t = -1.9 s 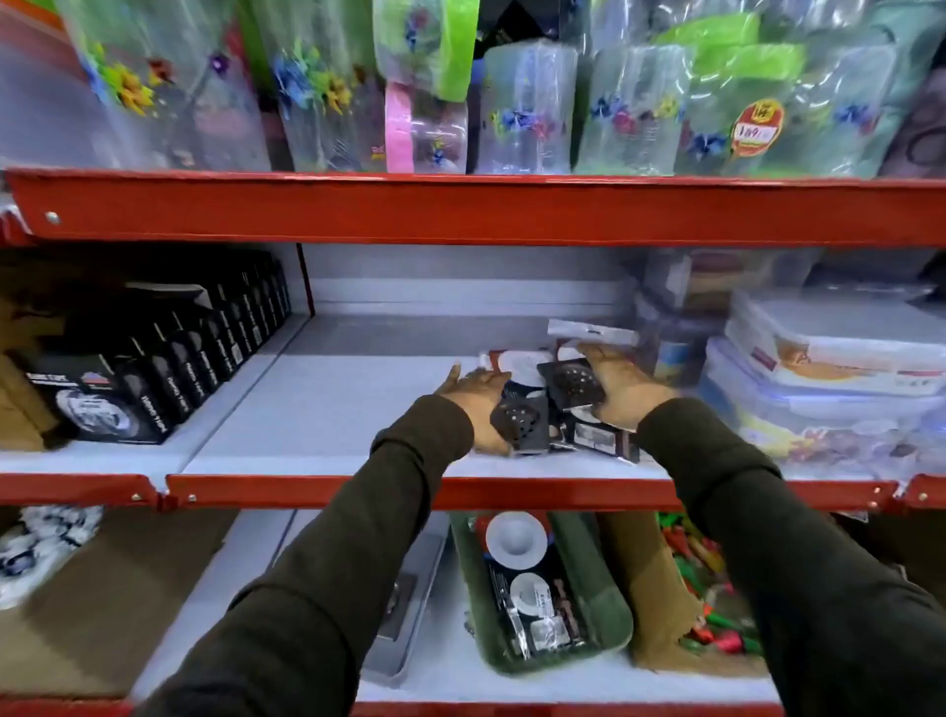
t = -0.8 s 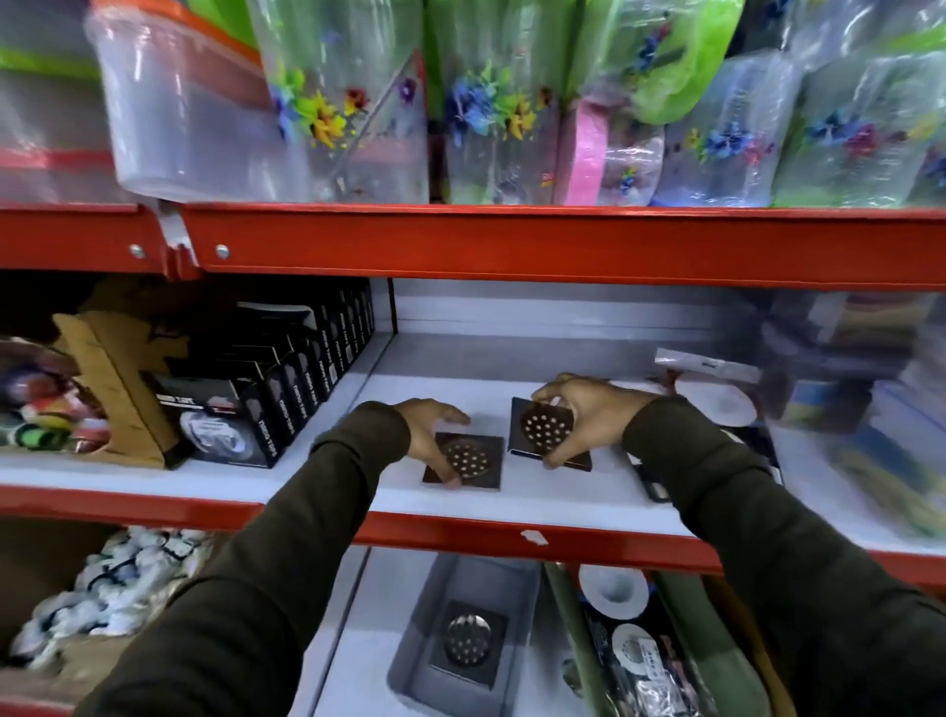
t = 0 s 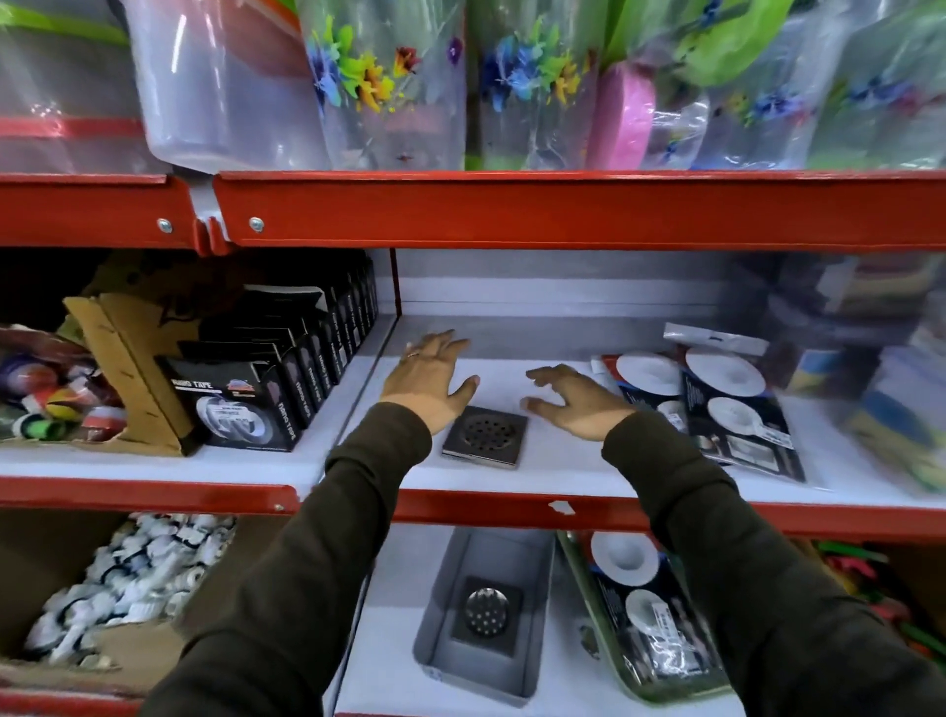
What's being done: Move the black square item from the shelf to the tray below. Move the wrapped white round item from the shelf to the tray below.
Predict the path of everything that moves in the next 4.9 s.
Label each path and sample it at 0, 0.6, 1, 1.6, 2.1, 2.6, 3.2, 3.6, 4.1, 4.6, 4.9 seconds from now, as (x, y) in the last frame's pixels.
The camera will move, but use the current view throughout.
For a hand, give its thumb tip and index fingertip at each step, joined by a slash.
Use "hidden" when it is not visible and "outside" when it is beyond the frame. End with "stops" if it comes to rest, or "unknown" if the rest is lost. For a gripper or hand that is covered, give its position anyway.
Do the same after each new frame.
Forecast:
black square drain cover: hidden hidden hidden hidden hidden (473, 443) (473, 443) (473, 443) (479, 439) (472, 622) (482, 608)
black square drain cover: (486, 435) (486, 435) (486, 435) (486, 435) (486, 435) (487, 409) (480, 605) (455, 606) (455, 606) hidden hidden
wrapped white round strainer pack with clear header: (735, 407) (727, 401) (679, 393) (719, 417) stops
wrapped white round strainer pack: (655, 395) (652, 395) hidden hidden hidden hidden (670, 413) stops
left hand: (475, 377)/(465, 337) (703, 425)/(679, 422) (694, 461)/(647, 433) (685, 467)/(665, 455) (470, 437)/(452, 404) (412, 450)/(403, 397) stops
right hand: (522, 400)/(530, 374) (767, 433)/(778, 408) (751, 423)/(733, 406) (804, 454)/(801, 418) (530, 460)/(540, 396) (471, 456)/(505, 379) (472, 655)/(491, 583) (427, 594)/(448, 591) (484, 472)/(495, 422) (475, 682)/(476, 621) (482, 653)/(492, 583)

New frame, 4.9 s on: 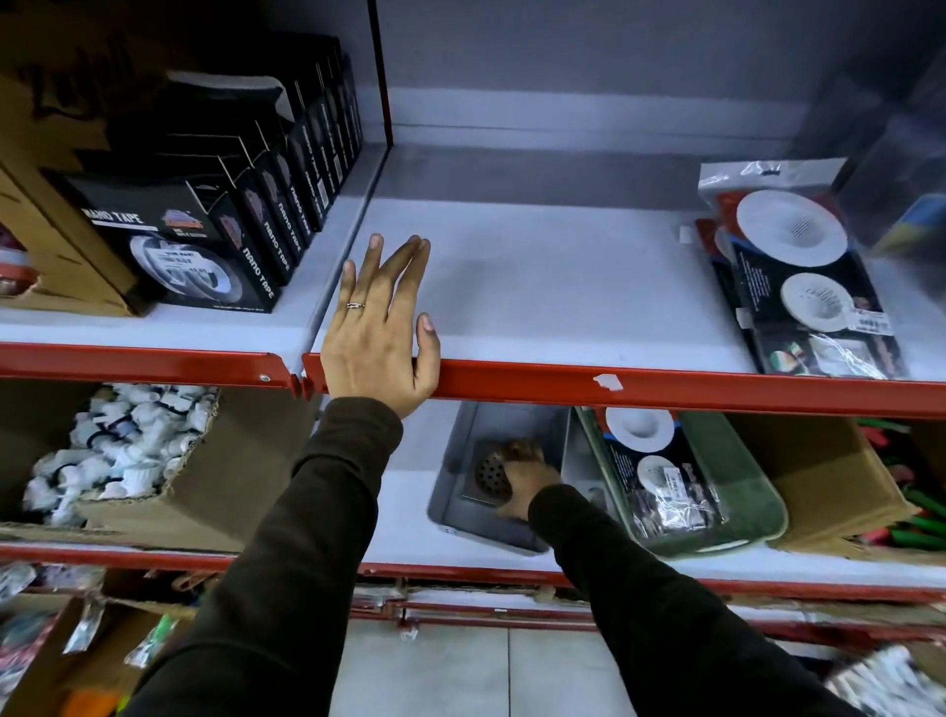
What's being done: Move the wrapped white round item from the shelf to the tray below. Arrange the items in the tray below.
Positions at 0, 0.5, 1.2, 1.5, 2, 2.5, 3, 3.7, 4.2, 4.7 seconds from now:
wrapped white round strainer pack with clear header: (806, 275) (806, 275) (872, 341) (840, 569) (713, 492) (768, 517) (768, 517) (768, 517) hidden hidden
wrapped white round strainer pack: (721, 275) (721, 275) (721, 275) (721, 275) (721, 275) (736, 279) (766, 507) (680, 486) (692, 490) (692, 490)
left hand: (418, 314)/(410, 243) (539, 307)/(509, 251) (870, 380)/(841, 391) (796, 697)/(793, 701) (696, 538)/(668, 556) (795, 321)/(744, 309) (851, 706)/(811, 639) (658, 528)/(626, 506) (482, 465)/(465, 474) (495, 478)/(492, 434)
right hand: (495, 513)/(505, 450) (725, 383)/(718, 368) outside/(905, 384) outside/(907, 652) (787, 521)/(784, 495) (892, 332)/(892, 314) outside/(910, 623) (766, 512)/(756, 478) (539, 463)/(526, 465) (497, 504)/(514, 442)

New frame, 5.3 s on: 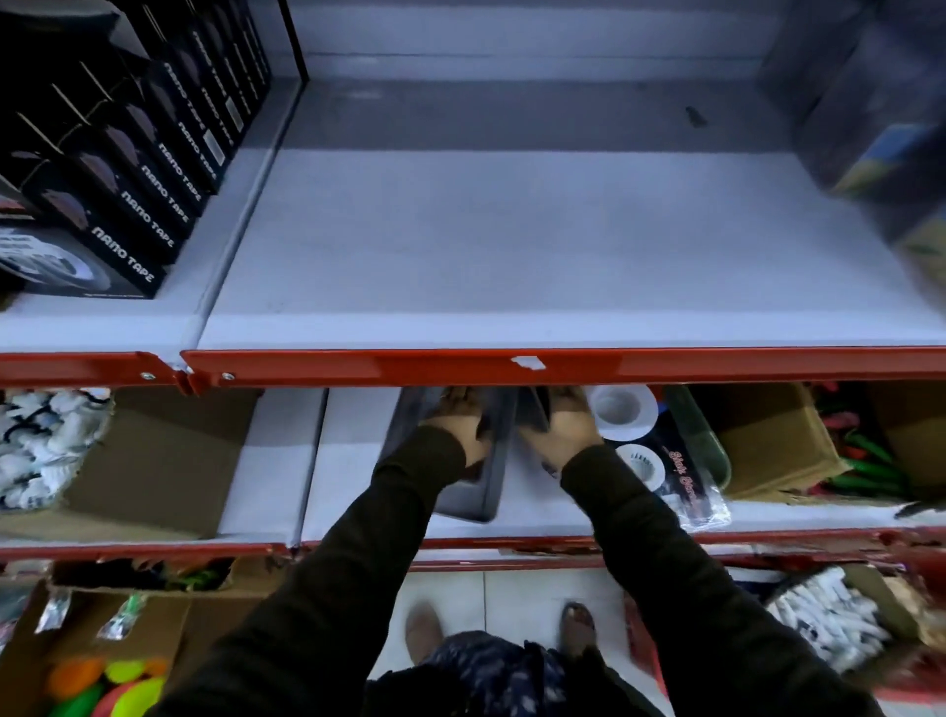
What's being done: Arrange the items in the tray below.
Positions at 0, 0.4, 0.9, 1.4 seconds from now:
black square drain cover: (470, 451) (445, 444) stops
wrapped white round strainer pack: (641, 451) (630, 454) (633, 429) (636, 433)
left hand: (492, 424)/(476, 378) (604, 460)/(583, 458) (630, 427)/(563, 415) (600, 360)/(571, 372)
right hand: (515, 423)/(531, 397) (654, 464)/(660, 454) (641, 411)/(650, 393) (645, 376)/(645, 384)

